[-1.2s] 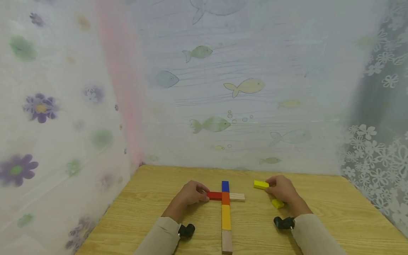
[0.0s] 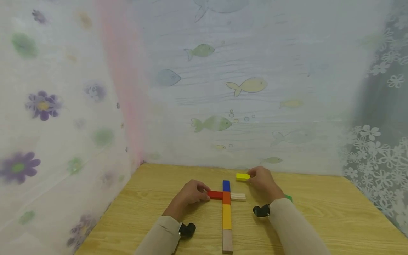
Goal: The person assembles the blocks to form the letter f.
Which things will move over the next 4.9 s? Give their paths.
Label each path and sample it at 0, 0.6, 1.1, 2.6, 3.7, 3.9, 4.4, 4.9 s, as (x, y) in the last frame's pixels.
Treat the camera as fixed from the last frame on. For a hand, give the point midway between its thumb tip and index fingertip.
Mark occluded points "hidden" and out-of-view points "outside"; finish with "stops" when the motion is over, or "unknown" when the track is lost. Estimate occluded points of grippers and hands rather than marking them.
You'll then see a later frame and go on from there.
long yellow block: (243, 176) (237, 177) stops

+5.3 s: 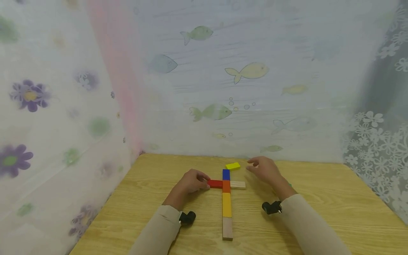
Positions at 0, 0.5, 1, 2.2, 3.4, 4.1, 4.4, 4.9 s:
small red block: hidden hidden hidden (277, 178) (276, 178) (276, 178) (275, 176) (268, 171)
right hand: (245, 165) (256, 169) (266, 172) (274, 179) (276, 180) (276, 180) (276, 178) (268, 172)

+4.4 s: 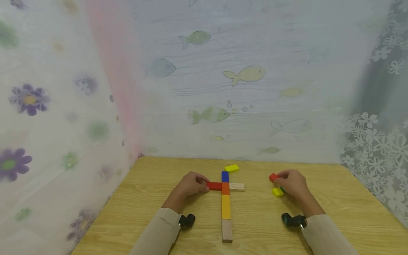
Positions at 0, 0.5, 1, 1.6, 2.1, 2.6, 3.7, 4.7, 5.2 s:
small red block: (273, 177) (266, 173) (259, 170) (255, 169) (250, 167) (247, 167) (243, 166) stops
right hand: (274, 179) (266, 174) (260, 171) (255, 170) (250, 169) (247, 169) (244, 168) stops

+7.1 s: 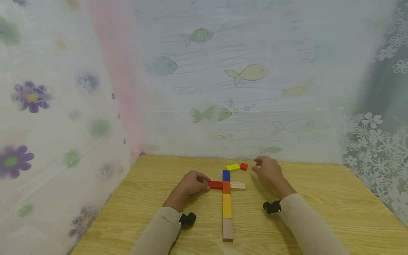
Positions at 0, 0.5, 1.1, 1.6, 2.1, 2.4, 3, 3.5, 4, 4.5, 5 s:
small green block: (286, 188) (286, 188) (286, 188) (286, 188) (286, 188) (285, 187) (286, 186) (283, 182) (276, 176) (268, 172) (260, 171)
right hand: (251, 164) (257, 165) (272, 174) (283, 181) (285, 186) (285, 187) (284, 185) (282, 181) (275, 176) (267, 172) (259, 171)

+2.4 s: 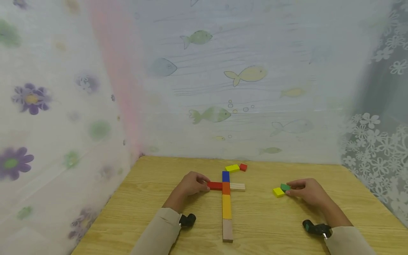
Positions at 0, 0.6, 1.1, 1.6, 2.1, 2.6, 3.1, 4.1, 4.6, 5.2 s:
small green block: (285, 188) (285, 186) (283, 182) (275, 177) (267, 172) (259, 172) (254, 172) (253, 172) stops
right hand: (284, 188) (284, 186) (282, 182) (275, 177) (267, 173) (259, 172) (254, 172) stops

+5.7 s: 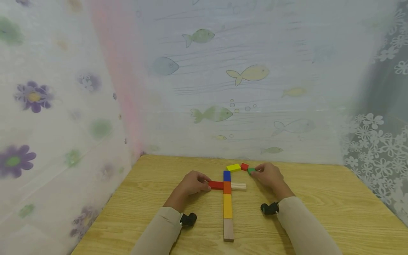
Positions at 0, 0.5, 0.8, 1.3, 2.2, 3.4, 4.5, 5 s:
small yellow block: (279, 192) (279, 192) (279, 192) (279, 192) (279, 192) (278, 189) (263, 174) (258, 174)
right hand: (252, 171) (254, 168) (262, 170) (280, 174) (278, 191) (278, 189) (262, 175) (257, 176)

